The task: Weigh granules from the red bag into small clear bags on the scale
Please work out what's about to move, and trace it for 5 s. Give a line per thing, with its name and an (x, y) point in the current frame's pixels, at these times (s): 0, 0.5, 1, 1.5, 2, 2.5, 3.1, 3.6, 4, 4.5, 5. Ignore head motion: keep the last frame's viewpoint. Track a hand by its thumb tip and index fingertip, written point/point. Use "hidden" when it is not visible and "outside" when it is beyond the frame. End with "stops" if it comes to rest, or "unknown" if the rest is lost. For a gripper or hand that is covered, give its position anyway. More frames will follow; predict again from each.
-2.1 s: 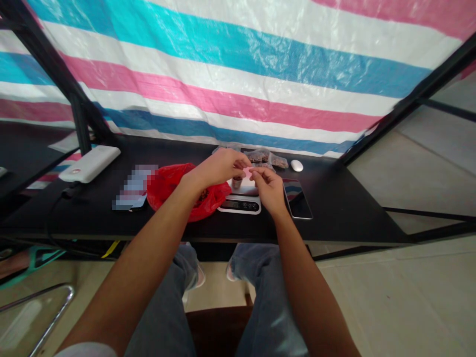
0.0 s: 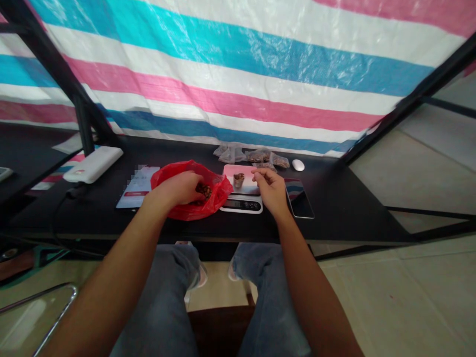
left hand: (203, 195)/(205, 192) (200, 182)/(205, 183) (208, 177)/(211, 178) (237, 171)/(236, 178) (237, 174)/(241, 177) (240, 173)/(244, 176) (233, 170)/(237, 173) (202, 190)/(206, 191) (203, 190)/(207, 190) (207, 193)/(211, 185) (207, 204)/(204, 180)
right hand: (255, 174)/(251, 174) (257, 174)/(252, 175) (267, 170)/(263, 168) (268, 171)/(262, 170) (266, 171)/(260, 171) (261, 173)/(256, 173) (258, 174)/(254, 174) (224, 214)/(225, 209) (207, 229)/(209, 229) (244, 178)/(243, 177) (238, 177)/(235, 177)

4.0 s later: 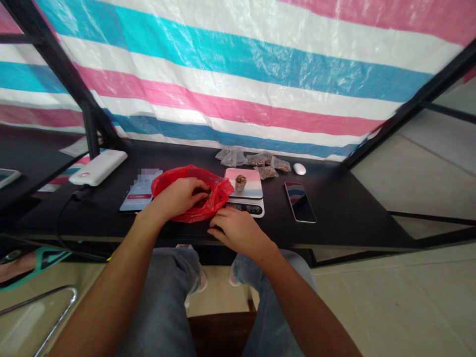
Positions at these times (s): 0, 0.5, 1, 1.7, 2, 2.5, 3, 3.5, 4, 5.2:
small clear bag: (234, 158) (234, 158) (234, 158) (234, 158) (234, 158) (234, 158) (236, 157) (238, 157) (229, 114) (218, 186)
left hand: (205, 192)/(209, 192) (209, 196)/(213, 188) (209, 206)/(206, 183) (209, 185)/(207, 176) (210, 183)/(211, 178) (222, 157)/(235, 151) (240, 157)/(242, 159) (238, 155)/(238, 156) (230, 123)/(230, 114) (227, 199)/(221, 172)
right hand: (209, 232)/(211, 231) (246, 181)/(245, 180) (240, 180)/(237, 180) (238, 182)/(238, 184) (239, 183)/(237, 184) (266, 172)/(261, 176) (268, 175)/(262, 180) (267, 177)/(261, 183) (266, 178)/(260, 183) (239, 185)/(240, 179)

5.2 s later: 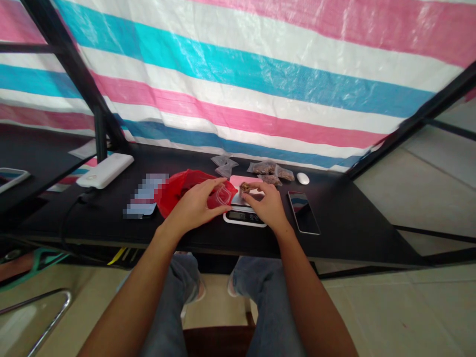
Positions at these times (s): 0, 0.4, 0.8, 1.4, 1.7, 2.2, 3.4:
small clear plastic cup: (244, 191) (241, 192) (238, 196) (227, 193) (216, 184) (249, 193) hidden
small clear bag: (222, 194) (226, 194) (227, 196) (219, 195) (211, 189) (210, 161) (197, 168)
left hand: (231, 208)/(226, 180) (234, 206)/(229, 179) (233, 206)/(230, 178) (232, 207)/(226, 174) (226, 194)/(218, 168) (220, 165)/(210, 142) (186, 186)/(170, 187)
right hand: (243, 194)/(245, 188) (243, 198)/(242, 190) (237, 202)/(232, 193) (221, 195)/(219, 190) (216, 189)/(213, 185) (249, 193)/(248, 182) (220, 191)/(223, 176)

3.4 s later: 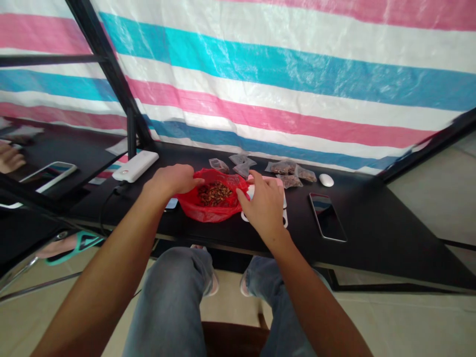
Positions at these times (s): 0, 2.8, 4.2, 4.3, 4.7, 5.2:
small clear plastic cup: hidden (249, 167) (266, 192) stops
left hand: (206, 183)/(191, 184) (219, 198)/(221, 197) (218, 196)/(219, 198) (218, 196)/(219, 197) (215, 195)/(218, 193) (209, 195)/(208, 192)
right hand: (240, 189)/(244, 174) (244, 173)/(239, 170) (267, 184)/(261, 180) (267, 185)/(262, 181) (268, 187)/(263, 184) (246, 178)/(241, 180)

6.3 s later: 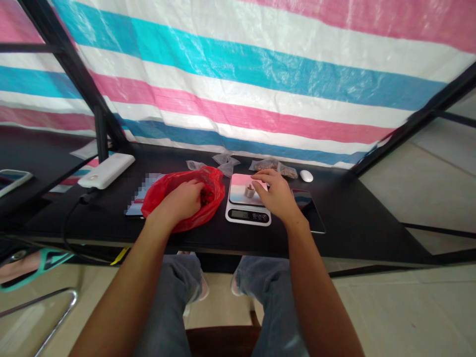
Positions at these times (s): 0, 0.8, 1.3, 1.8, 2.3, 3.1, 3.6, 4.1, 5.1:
left hand: (198, 197)/(210, 194) (198, 190)/(202, 192) (206, 186)/(210, 186) (261, 178)/(263, 179) (256, 181)/(261, 180) (258, 179)/(262, 174) (248, 169)/(249, 168) (209, 191)/(213, 197) (207, 194)/(211, 198)
right hand: (254, 180)/(248, 178) (266, 183)/(260, 181) (268, 183)/(262, 181) (269, 182)/(264, 181) (268, 183)/(262, 181) (267, 184)/(262, 182) (269, 184)/(263, 182) (265, 186)/(259, 185) (262, 187)/(256, 187)

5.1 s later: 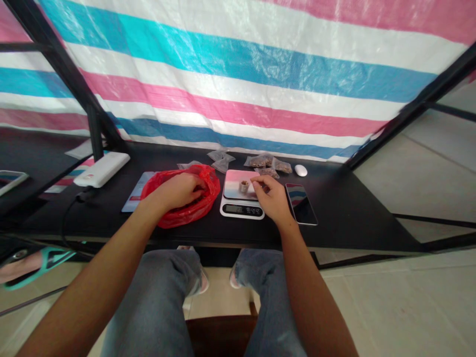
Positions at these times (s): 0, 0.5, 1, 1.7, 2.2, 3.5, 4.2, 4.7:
left hand: (202, 190)/(206, 194) (213, 184)/(212, 186) (244, 178)/(245, 176) (184, 189)/(198, 190) (194, 189)/(197, 191) (239, 176)/(245, 177) (245, 179)/(249, 179) (246, 179)/(249, 180)

